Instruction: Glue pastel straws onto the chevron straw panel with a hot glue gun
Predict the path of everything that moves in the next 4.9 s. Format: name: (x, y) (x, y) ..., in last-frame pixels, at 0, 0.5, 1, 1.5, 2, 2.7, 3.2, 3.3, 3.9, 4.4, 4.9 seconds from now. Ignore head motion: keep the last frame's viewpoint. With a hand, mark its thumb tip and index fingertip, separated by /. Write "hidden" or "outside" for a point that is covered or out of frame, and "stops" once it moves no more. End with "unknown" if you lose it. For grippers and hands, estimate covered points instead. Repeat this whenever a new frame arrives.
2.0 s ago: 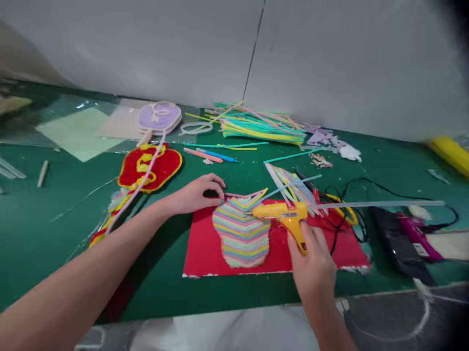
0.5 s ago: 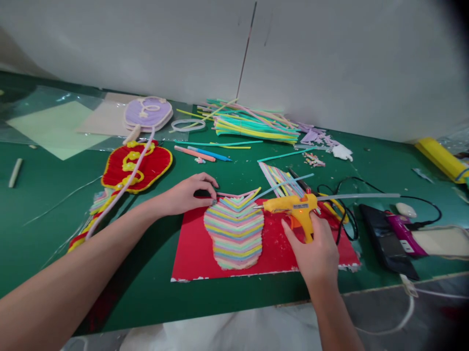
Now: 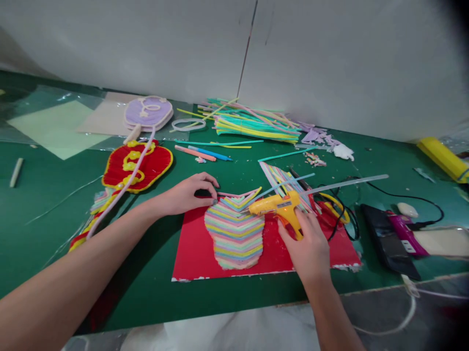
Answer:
yellow hot glue gun: (282, 205) (282, 205) (287, 204) (296, 200) (288, 192) (281, 208) (287, 209) (287, 209) (299, 197) (291, 204) (286, 207)
left hand: (218, 202)/(215, 203) (218, 202)/(215, 203) (217, 202)/(214, 203) (217, 201)/(215, 202) (226, 168)/(225, 176) (329, 181)/(316, 190) (340, 188)/(327, 194) (336, 189)/(324, 195) (223, 181)/(220, 183) (221, 196)/(217, 196) (219, 197)/(216, 197)
right hand: (283, 222)/(291, 207) (288, 223)/(290, 207) (293, 222)/(295, 206) (296, 216)/(306, 202) (279, 211)/(295, 194) (287, 220)/(290, 214) (298, 222)/(298, 211) (295, 223)/(297, 212) (289, 216)/(305, 206) (279, 223)/(297, 214) (277, 224)/(294, 214)

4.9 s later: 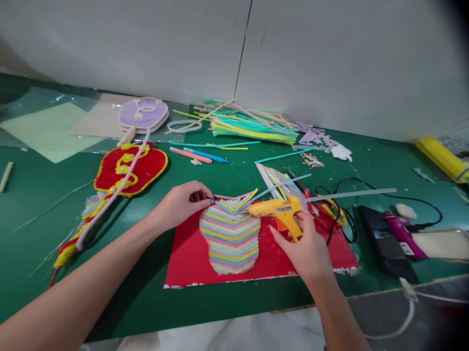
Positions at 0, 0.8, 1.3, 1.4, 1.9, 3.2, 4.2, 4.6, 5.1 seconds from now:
yellow hot glue gun: (283, 210) (281, 210) (287, 209) (288, 209) (292, 208) (327, 181) (321, 183) stops
short pink V-bent pipe cleaner: (233, 199) (233, 199) (233, 199) (233, 199) (233, 199) (236, 197) (240, 207) (237, 208) (236, 213)
left hand: (214, 200)/(211, 200) (214, 212)/(212, 201) (214, 212)/(211, 201) (215, 212)/(212, 201) (214, 211)/(212, 201) (219, 194)/(219, 195) (220, 195)/(221, 203) (211, 209)/(221, 195) (235, 250)/(230, 214)
right hand: (274, 228)/(291, 217) (275, 229)/(290, 217) (283, 227)/(294, 217) (284, 228)/(295, 217) (289, 227)/(299, 217) (318, 186)/(330, 189) (262, 196)/(263, 198) (262, 202)/(263, 206) (259, 205)/(261, 208)

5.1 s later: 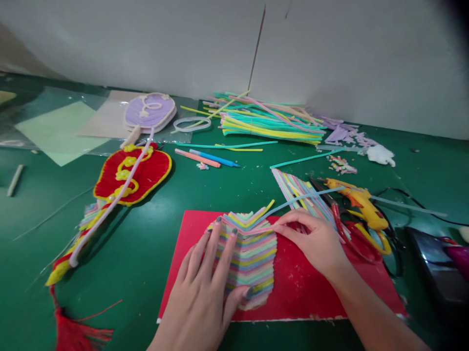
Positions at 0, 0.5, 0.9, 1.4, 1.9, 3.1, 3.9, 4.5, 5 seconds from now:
left hand: (243, 281)/(238, 235) (243, 276)/(243, 236) (239, 270)/(241, 236) stops
right hand: (275, 225)/(276, 227) (271, 224)/(273, 228) (270, 221)/(273, 227) (268, 220)/(274, 222) (269, 218)/(274, 221) (261, 255)/(264, 222) (278, 238)/(262, 220) (268, 215)/(265, 216) (268, 217)/(264, 217)

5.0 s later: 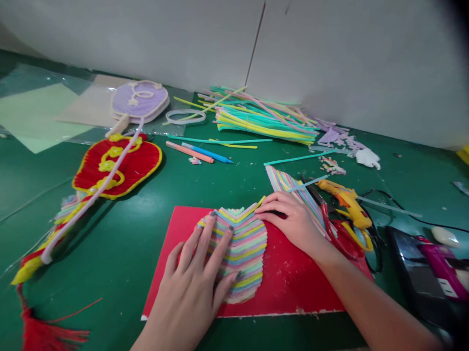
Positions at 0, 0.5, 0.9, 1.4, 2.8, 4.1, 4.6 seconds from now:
left hand: (230, 266)/(232, 231) (227, 266)/(234, 233) (223, 254)/(218, 222) (224, 251)/(220, 220) (209, 226)/(214, 210) (216, 210)/(214, 213) (220, 200)/(223, 201)

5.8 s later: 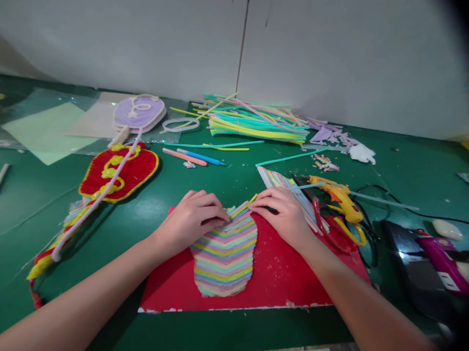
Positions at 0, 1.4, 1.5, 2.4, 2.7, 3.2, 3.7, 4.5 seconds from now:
left hand: (225, 219)/(228, 223) (207, 191)/(211, 193) (206, 190)/(209, 195) (206, 191)/(209, 196) (205, 191)/(210, 196) (203, 192)/(209, 199) (204, 192)/(210, 197) (204, 195)/(211, 195)
right hand: (253, 207)/(251, 209) (279, 209)/(277, 211) (288, 206)/(283, 209) (274, 154)/(268, 153) (257, 124)/(260, 115) (244, 116)/(248, 109) unknown

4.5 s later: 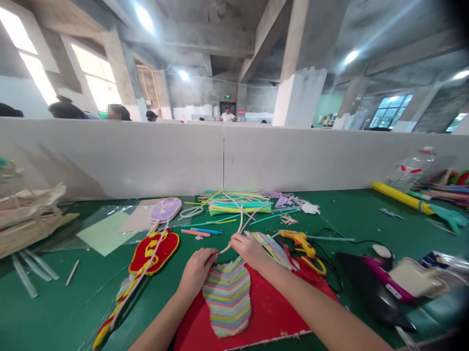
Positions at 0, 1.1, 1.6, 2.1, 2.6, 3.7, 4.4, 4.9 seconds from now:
long peach pipe cleaner: (241, 230) (239, 218) (261, 258) (265, 262) (266, 262) (268, 259) (267, 259) (271, 260)
left hand: (215, 254)/(219, 254) (208, 247)/(211, 252) (216, 254)/(220, 259) (213, 263)/(213, 265) (216, 264)/(217, 267) (218, 256)/(220, 262) (225, 277)/(226, 268) (224, 278)/(227, 268)
right hand: (232, 245)/(228, 245) (242, 222)/(238, 215) (241, 257)/(239, 257) (249, 259)/(246, 258) (247, 262)/(243, 258) (250, 255)/(248, 254) (248, 262)/(250, 256) (254, 257)/(258, 265)

